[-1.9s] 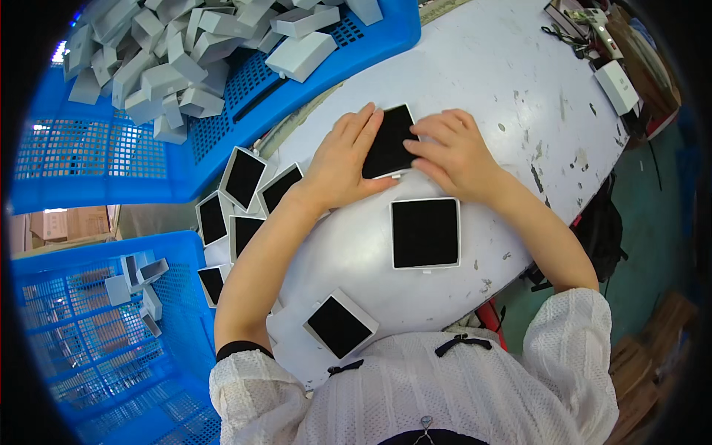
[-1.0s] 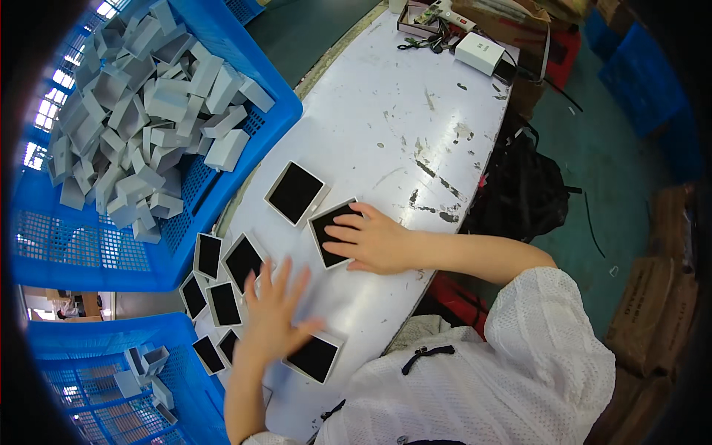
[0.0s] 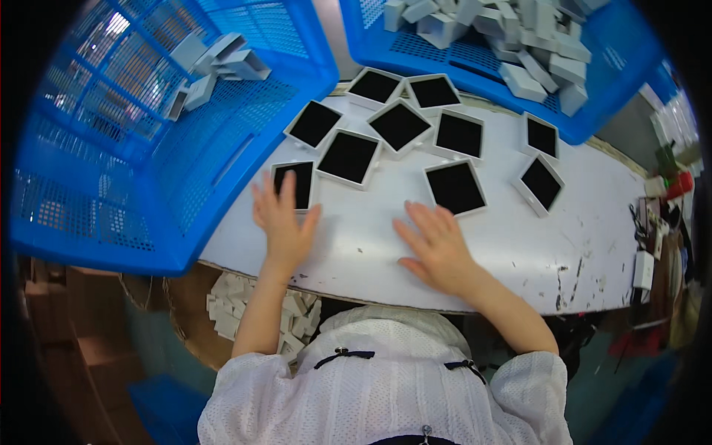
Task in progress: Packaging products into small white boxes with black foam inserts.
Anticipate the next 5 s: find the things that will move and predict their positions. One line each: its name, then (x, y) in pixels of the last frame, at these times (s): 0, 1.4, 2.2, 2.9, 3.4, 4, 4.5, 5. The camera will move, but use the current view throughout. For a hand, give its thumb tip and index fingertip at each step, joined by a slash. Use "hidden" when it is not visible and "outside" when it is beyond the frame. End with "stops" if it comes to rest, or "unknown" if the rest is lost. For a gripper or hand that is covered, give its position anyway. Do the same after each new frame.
white tray with black foam: (293, 185) (338, 166) (338, 166) (338, 166) (338, 166) (358, 211) (347, 236) (345, 252)
white printed box sleeve: hidden hidden hidden (222, 39) (231, 50) (281, 189) (300, 241) (313, 253)
white printed box sleeve: hidden hidden hidden (284, 104) (278, 142) stops
white printed box sleeve: (176, 102) (182, 90) (338, 121) stops
white printed box sleeve: hidden hidden hidden (243, 95) (229, 108) stops
white printed box sleeve: (189, 51) (189, 51) (188, 51) (218, 74) stops
left hand: (311, 207)/(288, 174) (179, 120)/(176, 120) (220, 68)/(199, 57) (221, 82)/(227, 84) (240, 62)/(234, 58) (272, 223)/(267, 216) (301, 271)/(309, 215) (323, 284)/(327, 237)
right hand: (407, 261)/(398, 221) (416, 238)/(412, 212) (428, 248)/(421, 224) (417, 238)/(407, 216) (405, 240)/(396, 228) (399, 246)/(400, 236) (375, 250)/(337, 199) (350, 279)/(335, 217)

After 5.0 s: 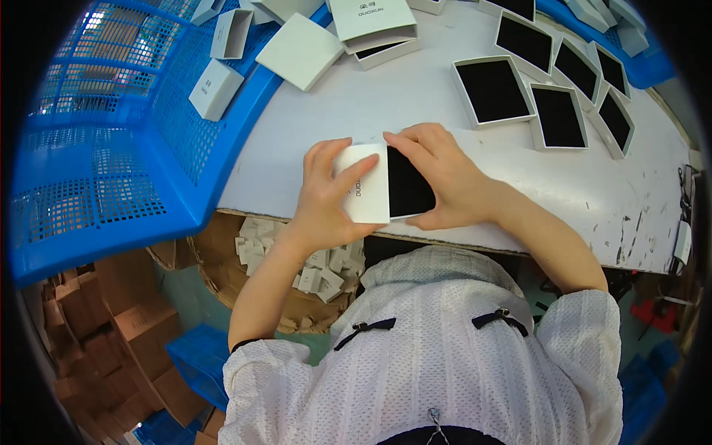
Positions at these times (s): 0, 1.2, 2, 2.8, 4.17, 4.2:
white tray with black foam: (492, 90) (476, 98) (419, 166) hidden hidden hidden
white printed box sleeve: (300, 51) (349, 142) (376, 165) (278, 219) hidden hidden
white printed box sleeve: outside outside outside outside (420, 191) (413, 189)
left hand: (373, 219)/(377, 161) (303, 157)/(290, 124) (377, 202)/(361, 131) (299, 196)/(317, 93) (416, 222)/(435, 150) (412, 226)/(428, 152)
right hand: (409, 212)/(388, 135) (491, 133)/(470, 60) (429, 197)/(429, 129) (535, 140)/(564, 92) (407, 222)/(423, 133) (395, 227)/(405, 138)

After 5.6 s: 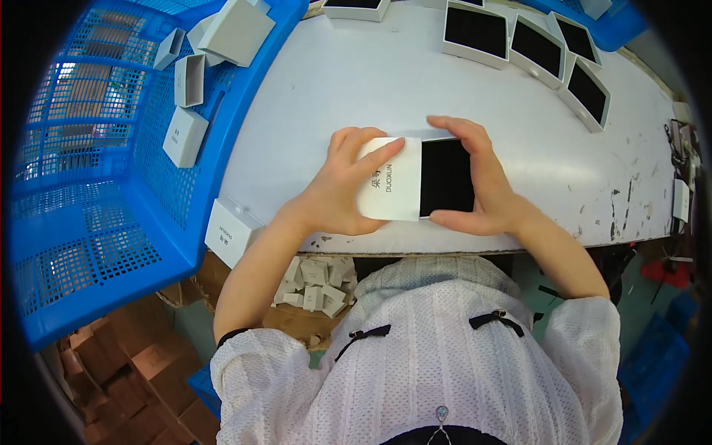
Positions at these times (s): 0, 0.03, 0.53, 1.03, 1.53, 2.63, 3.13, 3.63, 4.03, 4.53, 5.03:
white tray with black foam: (476, 32) (476, 32) (472, 28) (418, 71) (403, 80) (405, 163) hidden hidden hidden hidden hidden
white tray with black foam: outside outside outside outside outside outside outside (425, 60) (414, 72) (386, 123) (402, 171)
white tray with black foam: (537, 49) (537, 49) (537, 49) (537, 49) (537, 49) (537, 49) (537, 49) (490, 60) (505, 60) stops
white printed box sleeve: (389, 178) (389, 178) (240, 208) (231, 234) (231, 234) (231, 234) (231, 234) hidden hidden hidden hidden
white printed box sleeve: (237, 30) (237, 30) (237, 30) (255, 21) (347, 173) (360, 173) (233, 226) hidden hidden hidden hidden
white printed box sleeve: (185, 137) (185, 137) (185, 137) (185, 137) (185, 137) (185, 137) (185, 137) (201, 139) (311, 169) (338, 153) (351, 181)
left hand: (383, 216)/(404, 145) (385, 215)/(405, 146) (247, 233)/(211, 172) (245, 37)/(236, 9) (343, 206)/(308, 144) (365, 211)/(364, 154) (251, 245)/(218, 184) (211, 134)/(186, 102) (306, 146)/(270, 146) (358, 191)/(345, 120) (364, 217)/(375, 161)
right hand: (439, 211)/(443, 127) (433, 210)/(451, 118) (482, 54)/(481, 43) (529, 67)/(523, 38) (423, 107)/(380, 51) (386, 171)/(392, 103) (470, 9)/outside (482, 55)/(471, 36) (429, 115)/(420, 53) (394, 156)/(367, 96) (396, 207)/(386, 108)

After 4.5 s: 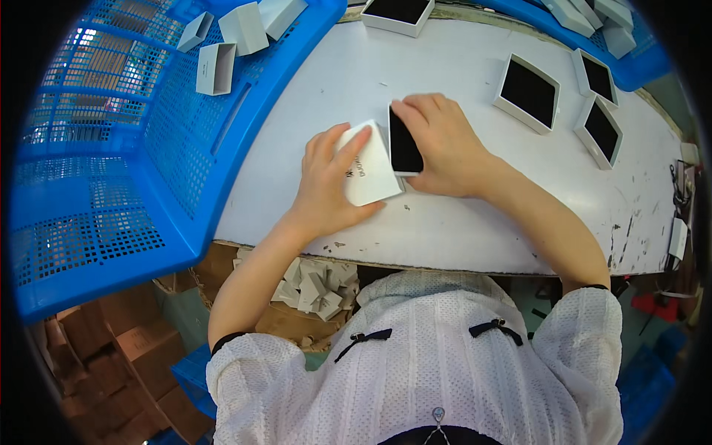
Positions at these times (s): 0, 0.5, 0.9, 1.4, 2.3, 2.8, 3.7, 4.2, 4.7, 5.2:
white tray with black foam: (596, 79) (596, 79) (596, 79) (596, 79) (596, 79) (596, 79) (596, 79) (596, 79) (582, 71) (486, 115)
white tray with black foam: (397, 12) (397, 12) (397, 12) (406, 39) (389, 140) hidden hidden hidden hidden hidden
white tray with black foam: (409, 139) (426, 190) hidden hidden hidden hidden hidden hidden hidden hidden
white tray with black foam: (527, 92) (527, 92) (527, 92) (527, 92) (527, 92) (527, 92) (426, 111) (441, 164) hidden hidden
white printed box sleeve: (367, 165) (375, 193) (333, 222) hidden hidden hidden hidden hidden hidden hidden
white printed box sleeve: (216, 69) (216, 69) (216, 69) (214, 71) (347, 142) (289, 206) hidden hidden hidden hidden
white printed box sleeve: (244, 29) (244, 29) (244, 29) (244, 29) (244, 29) (244, 29) (358, 124) (386, 159) (280, 203) hidden
left hand: (374, 202)/(370, 131) (377, 228)/(395, 175) (361, 257)/(356, 203) (195, 105)/(209, 47) (351, 183)/(357, 116) (296, 260)/(299, 169) (340, 135)/(306, 114) (385, 202)/(397, 131) (278, 257)/(274, 170) (297, 15)/outside
right hand: (413, 171)/(395, 111) (412, 222)/(419, 127) (341, 249)/(314, 196) (420, 70)/(408, 60) (396, 168)/(372, 99) (449, 158)/(443, 78) (432, 146)/(442, 78) (430, 205)/(432, 112) (550, 74)/(580, 46) (490, 153)/(484, 82)

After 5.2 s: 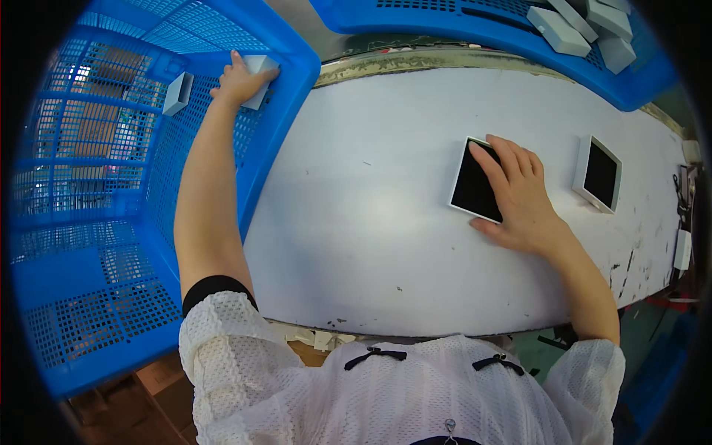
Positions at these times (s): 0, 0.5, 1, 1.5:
white tray with black foam: (478, 180) (428, 178) hidden hidden
white printed box sleeve: (258, 80) (367, 218) (395, 259) (272, 341)
left hand: (276, 72)/(232, 49) (367, 252)/(319, 184) (391, 275)/(387, 203) (301, 357)/(248, 343)
right hand: (483, 217)/(474, 147) (445, 204)/(444, 135) (391, 301)/(407, 217) (581, 176)/(604, 155)

